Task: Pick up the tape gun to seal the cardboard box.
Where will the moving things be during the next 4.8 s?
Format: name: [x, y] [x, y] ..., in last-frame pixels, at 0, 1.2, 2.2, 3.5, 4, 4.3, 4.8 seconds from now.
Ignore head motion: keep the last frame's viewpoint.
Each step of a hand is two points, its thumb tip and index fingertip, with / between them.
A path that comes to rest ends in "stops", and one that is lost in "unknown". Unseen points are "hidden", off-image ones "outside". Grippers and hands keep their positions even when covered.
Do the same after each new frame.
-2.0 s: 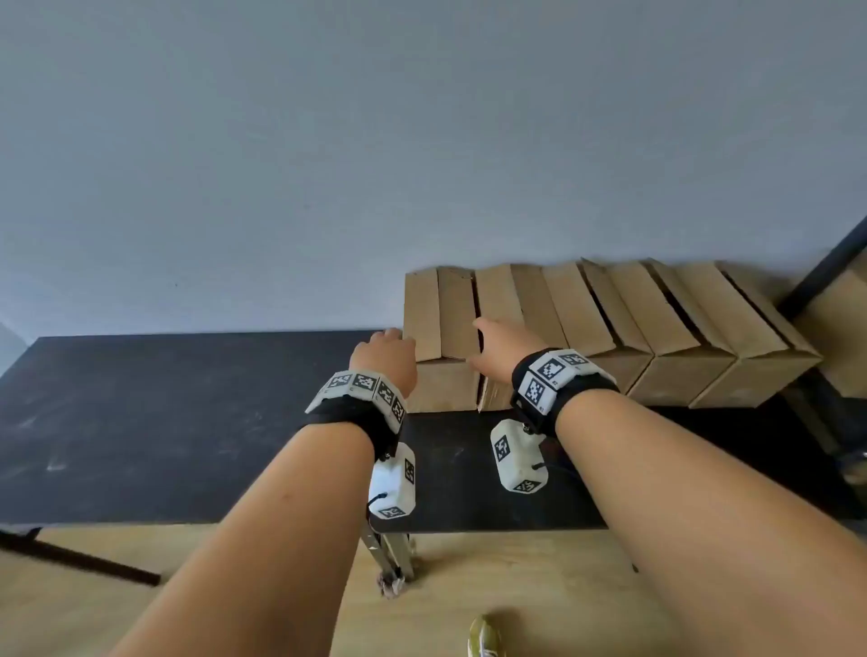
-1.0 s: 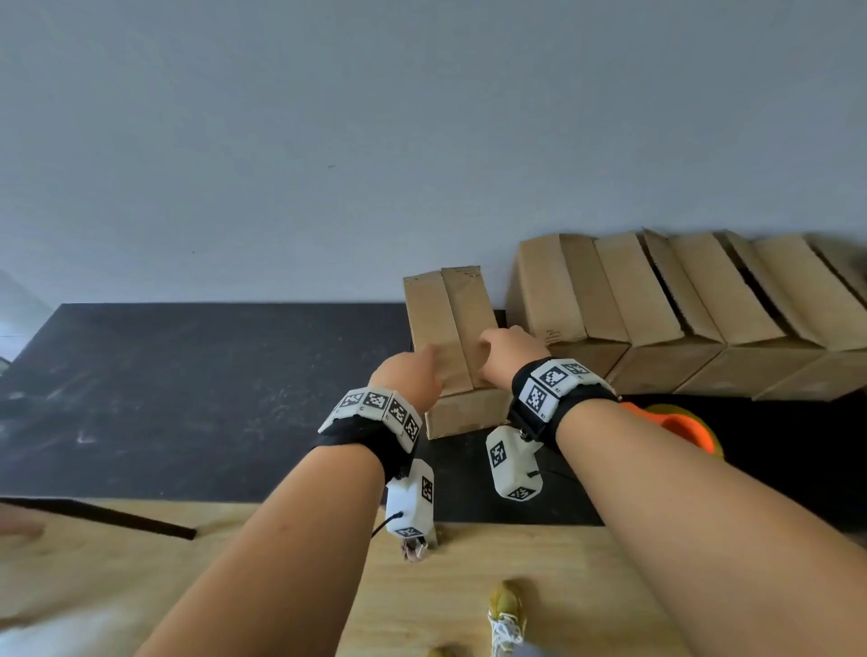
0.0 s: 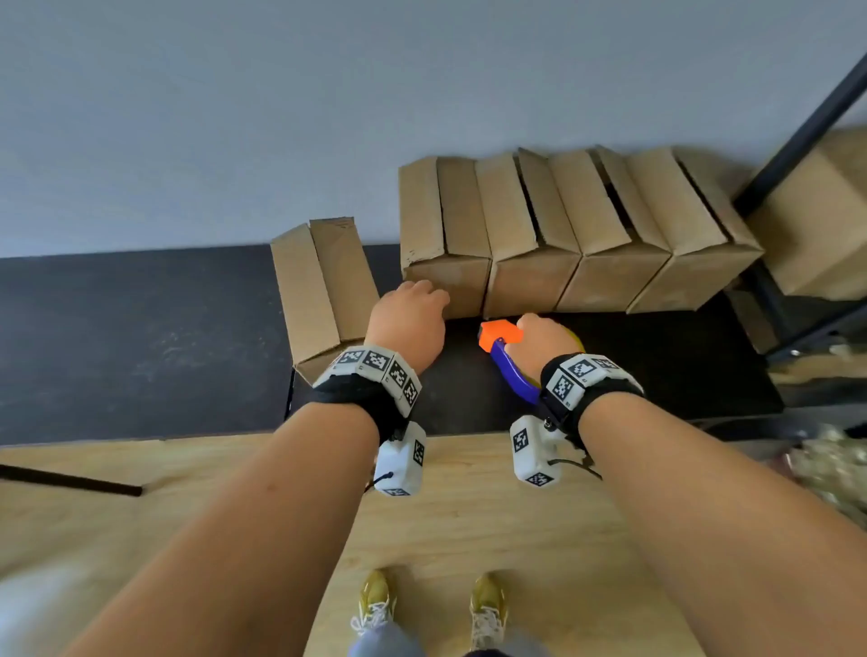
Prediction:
small brown cardboard box: [325, 298] [325, 298] [359, 317] [377, 346] stops
purple and orange tape gun: [520, 355] [493, 350] [423, 297] [318, 263] [332, 259] [334, 262] [343, 278]
left hand: [435, 305]/[444, 297] [406, 324]/[414, 308] [346, 374]/[366, 366] [253, 226]/[263, 228] [263, 206]/[250, 220] [253, 210]/[248, 218] [261, 224]/[240, 227]
right hand: [513, 341]/[523, 339] [483, 342]/[513, 360] [392, 290]/[441, 312] [246, 232]/[300, 258] [277, 232]/[315, 255] [279, 231]/[318, 249] [287, 245]/[322, 264]

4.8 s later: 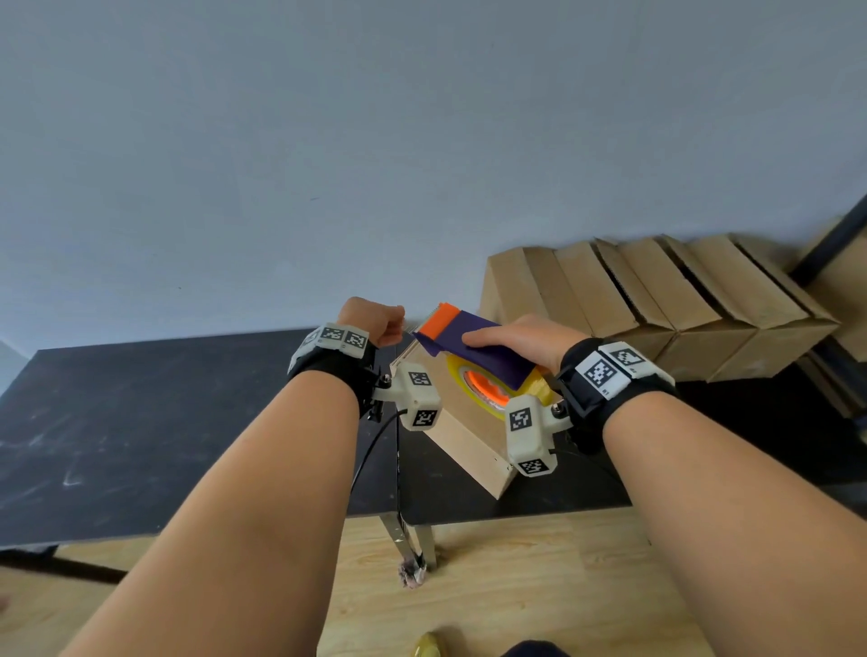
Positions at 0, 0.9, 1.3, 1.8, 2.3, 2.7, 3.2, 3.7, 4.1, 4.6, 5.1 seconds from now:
small brown cardboard box: [466, 423] [466, 423] [466, 423] [464, 414] [462, 420] [460, 410] [458, 408] [458, 406] stops
purple and orange tape gun: [481, 360] [490, 372] [487, 369] [489, 369] [485, 366] [511, 381] [541, 406] [547, 402] [601, 440] [597, 440] [607, 449]
left hand: [401, 314]/[392, 318] [395, 321]/[392, 318] [401, 337]/[399, 343] [404, 341]/[404, 358] [409, 368]/[425, 338] [412, 368]/[422, 334] [426, 365]/[433, 331] [462, 377]/[450, 352] [462, 373]/[450, 353] [474, 401]/[470, 367] [528, 472]/[508, 393]
right hand: [460, 336]/[480, 350] [467, 345]/[492, 355] [464, 345]/[489, 356] [465, 345]/[486, 356] [460, 346]/[479, 361] [492, 358]/[508, 367] [516, 375]/[527, 388] [519, 375]/[538, 390] [572, 416]/[597, 429] [582, 421]/[598, 430] [589, 431]/[612, 443]

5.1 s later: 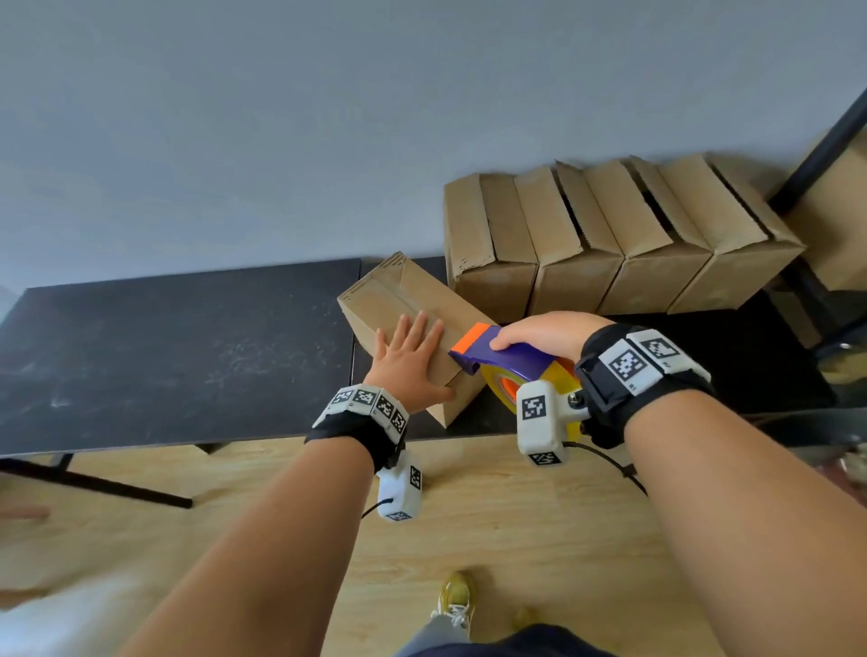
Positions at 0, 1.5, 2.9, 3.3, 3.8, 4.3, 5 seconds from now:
small brown cardboard box: [413, 332] [447, 339] [483, 361] [480, 366] [485, 364] [485, 363] [489, 355]
purple and orange tape gun: [508, 363] [543, 396] [572, 430] [591, 436] [586, 433] [572, 428] [557, 429]
left hand: [453, 391]/[440, 318] [452, 332]/[432, 301] [493, 378]/[477, 328] [491, 385]/[484, 339] [488, 381]/[483, 337] [504, 364]/[485, 334] [515, 366]/[494, 320]
right hand: [491, 346]/[513, 358] [525, 383]/[546, 392] [554, 414]/[578, 430] [578, 416]/[599, 436] [571, 412]/[598, 435] [563, 420]/[591, 440] [544, 414]/[577, 433]

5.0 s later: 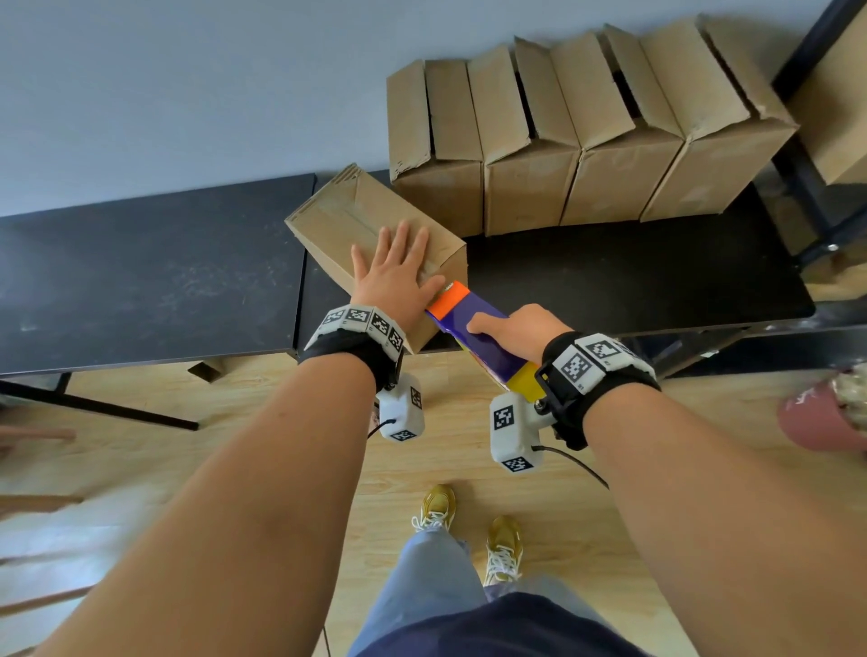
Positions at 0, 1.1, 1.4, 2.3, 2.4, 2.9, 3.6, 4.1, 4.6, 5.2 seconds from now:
small brown cardboard box: [378, 249] [371, 247] [373, 256] [372, 289] [364, 284] [339, 284] [321, 269] [182, 253] [169, 246] [166, 253]
purple and orange tape gun: [484, 337] [493, 331] [498, 311] [502, 295] [495, 290] [447, 292] [442, 298] [275, 248] [222, 219] [208, 204]
left hand: [445, 273]/[426, 225] [434, 264]/[417, 220] [362, 291]/[382, 241] [368, 322]/[391, 257] [358, 321]/[384, 256] [323, 326]/[352, 261] [279, 265]/[232, 243] [132, 257]/[91, 250] [120, 253]/[99, 258] [154, 133]/[174, 168]
right hand: [469, 323]/[504, 341] [475, 301]/[503, 320] [479, 279]/[507, 303] [484, 263]/[510, 290] [475, 257]/[502, 285] [434, 261]/[456, 290] [419, 268]/[445, 294] [260, 220]/[280, 247] [200, 186]/[235, 220] [176, 177]/[229, 220]

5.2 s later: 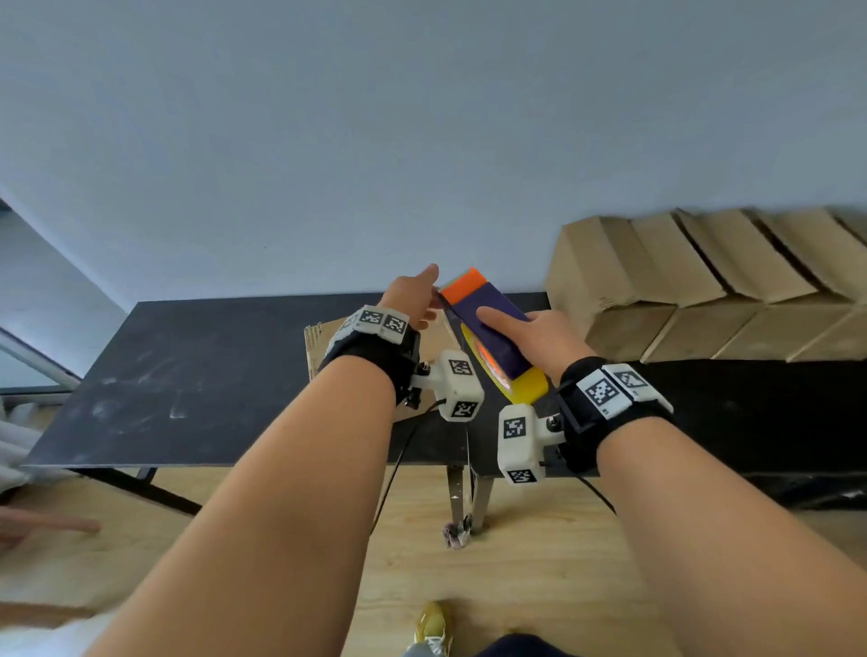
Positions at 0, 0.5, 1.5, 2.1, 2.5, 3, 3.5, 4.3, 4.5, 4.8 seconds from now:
small brown cardboard box: [386, 363] [386, 363] [386, 363] [386, 363] [386, 363] [384, 352] [375, 343] stops
purple and orange tape gun: [493, 333] [514, 351] [461, 348] [469, 364] [453, 346] [452, 344] [444, 345] [471, 404] [470, 399] [470, 391]
left hand: [437, 268]/[445, 296] [448, 301]/[453, 306] [434, 282]/[434, 292] [425, 277]/[427, 284] [429, 285]/[424, 296] [421, 289]/[420, 287] [441, 308]/[436, 307] [449, 324]/[438, 302] [456, 344]/[434, 298] [457, 345]/[435, 297]
right hand: [481, 311]/[498, 346] [494, 321]/[505, 351] [477, 322]/[502, 345] [479, 339]/[505, 370] [469, 331]/[492, 354] [468, 332]/[491, 357] [465, 332]/[487, 353] [477, 382]/[493, 406] [474, 380]/[493, 402] [477, 373]/[492, 393]

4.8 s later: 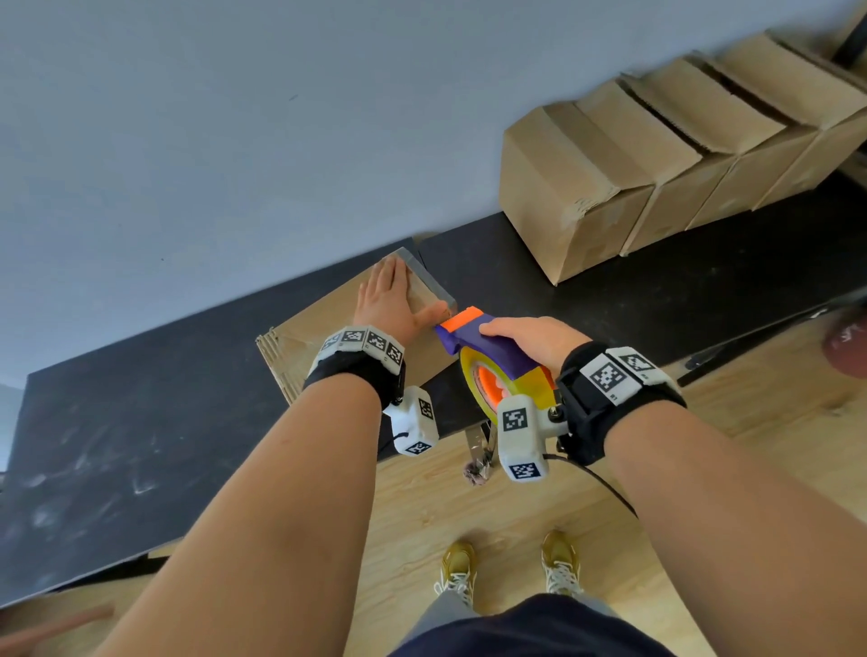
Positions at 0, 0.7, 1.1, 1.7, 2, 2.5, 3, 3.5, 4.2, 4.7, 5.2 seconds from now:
small brown cardboard box: [356, 336] [361, 336] [360, 338] [360, 339] [364, 335] [364, 331] [344, 328] [369, 305] stops
purple and orange tape gun: [494, 360] [538, 369] [546, 377] [546, 320] [538, 311] [529, 315] [505, 345] stops
left hand: [442, 303]/[396, 257] [448, 299]/[419, 258] [434, 295]/[409, 259] [442, 309]/[413, 269] [442, 309]/[414, 271] [443, 314]/[405, 279] [422, 328]/[410, 286] [364, 368]/[397, 315] [322, 368]/[334, 327] [324, 355]/[335, 326] [336, 362]/[341, 330]
right hand: [481, 330]/[500, 344] [491, 320]/[499, 342] [497, 327]/[505, 344] [505, 322]/[518, 328] [501, 335]/[514, 325] [486, 365]/[493, 318] [502, 288]/[495, 283] [453, 286]/[434, 272] [447, 320]/[418, 308] [430, 329]/[419, 315] [432, 321]/[421, 316]

